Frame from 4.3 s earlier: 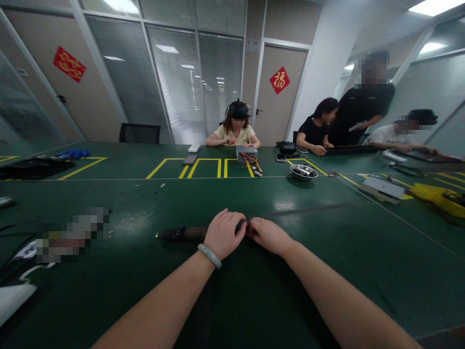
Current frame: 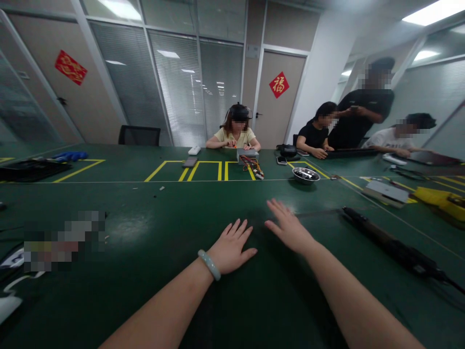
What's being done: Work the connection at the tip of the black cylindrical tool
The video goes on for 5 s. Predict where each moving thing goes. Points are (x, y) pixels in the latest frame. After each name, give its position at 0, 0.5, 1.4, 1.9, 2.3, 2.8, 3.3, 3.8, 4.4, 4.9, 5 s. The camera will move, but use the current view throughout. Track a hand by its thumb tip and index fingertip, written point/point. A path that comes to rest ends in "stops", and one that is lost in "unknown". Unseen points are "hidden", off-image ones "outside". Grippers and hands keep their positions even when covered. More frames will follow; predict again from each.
black corded electric screwdriver: (382, 241) (352, 232) (319, 222) (210, 243) (211, 239) (211, 240) (203, 241) stops
left hand: (254, 251)/(254, 227) (255, 251)/(253, 227) (255, 249)/(253, 221) (252, 246)/(256, 214) (255, 242)/(256, 221) (252, 242)/(253, 229) (244, 237)/(243, 232) (246, 236)/(246, 233) stops

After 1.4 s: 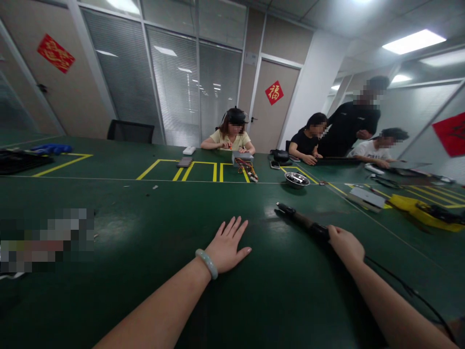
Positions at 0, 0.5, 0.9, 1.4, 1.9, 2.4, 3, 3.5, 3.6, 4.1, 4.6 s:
black corded electric screwdriver: (308, 224) (208, 241) (210, 238) (209, 239) (203, 239) stops
left hand: (250, 249)/(248, 222) (246, 245)/(251, 215) (250, 242)/(251, 222) (247, 241)/(248, 230) (240, 237)/(238, 232) (241, 236)/(241, 233) stops
right hand: (329, 228)/(328, 232) (241, 225)/(237, 225) (278, 254)/(275, 238) (284, 237)/(278, 238) (260, 228)/(256, 228) (254, 235)/(250, 231) (255, 238)/(252, 237) (252, 238)/(249, 237) stops

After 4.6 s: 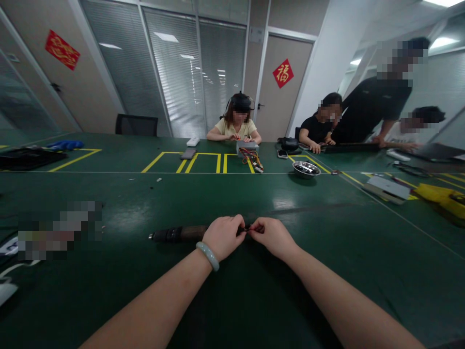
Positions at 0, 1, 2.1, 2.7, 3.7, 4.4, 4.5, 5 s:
black corded electric screwdriver: (198, 233) (197, 232) (196, 235) (196, 236) (350, 226) stops
left hand: (244, 233)/(243, 229) (245, 234)/(245, 231) (244, 234)/(243, 231) (245, 235)/(252, 219) unknown
right hand: (252, 233)/(250, 233) (252, 233)/(251, 233) (252, 233)/(251, 232) (251, 232)/(252, 230) (386, 258)/(397, 269) (222, 261)/(218, 231) (225, 264)/(220, 231) (233, 269)/(225, 231)

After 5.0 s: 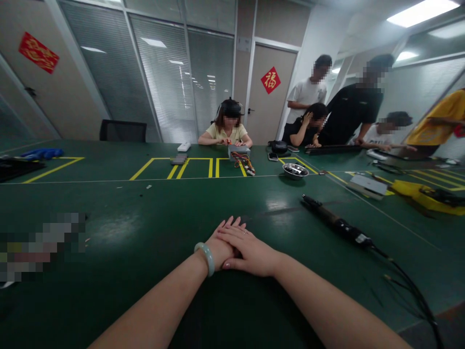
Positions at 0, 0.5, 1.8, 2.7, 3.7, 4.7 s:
black corded electric screwdriver: (335, 221) (335, 221) (335, 221) (333, 222) (226, 241) (204, 237)
right hand: (227, 272)/(218, 235) (226, 272)/(218, 234) (226, 268)/(218, 234) (327, 211)/(338, 219) (241, 239)/(238, 226) (269, 233)/(269, 235)

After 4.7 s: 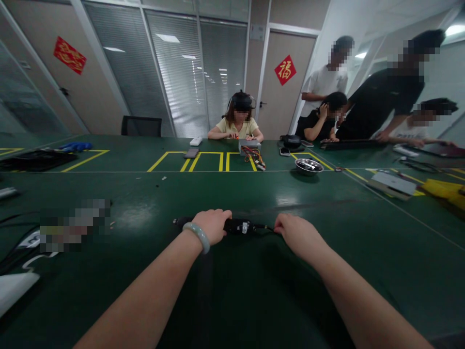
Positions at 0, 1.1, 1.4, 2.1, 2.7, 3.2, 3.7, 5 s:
black corded electric screwdriver: (214, 226) (205, 225) (203, 225) (201, 225) (210, 230) stops
left hand: (225, 233)/(231, 222) (244, 229)/(246, 222) (246, 228)/(246, 223) (248, 229)/(245, 224) (256, 236)/(253, 229) stops
right hand: (279, 228)/(278, 230) (271, 238)/(271, 241) (268, 221)/(267, 223) (264, 224)/(263, 225) (273, 223)/(271, 224) (268, 230)/(269, 231) (264, 233)/(265, 235) (265, 233)/(265, 234)

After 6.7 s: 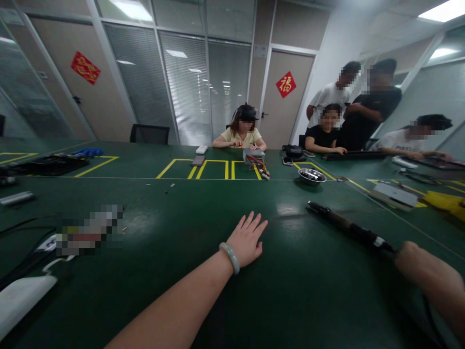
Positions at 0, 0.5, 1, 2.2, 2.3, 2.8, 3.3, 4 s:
black corded electric screwdriver: hidden (360, 234) (360, 231) (360, 231) (360, 231) (359, 233) (344, 226) (256, 236)
left hand: (262, 244)/(268, 222) (264, 243)/(266, 228) (266, 259)/(273, 235) stops

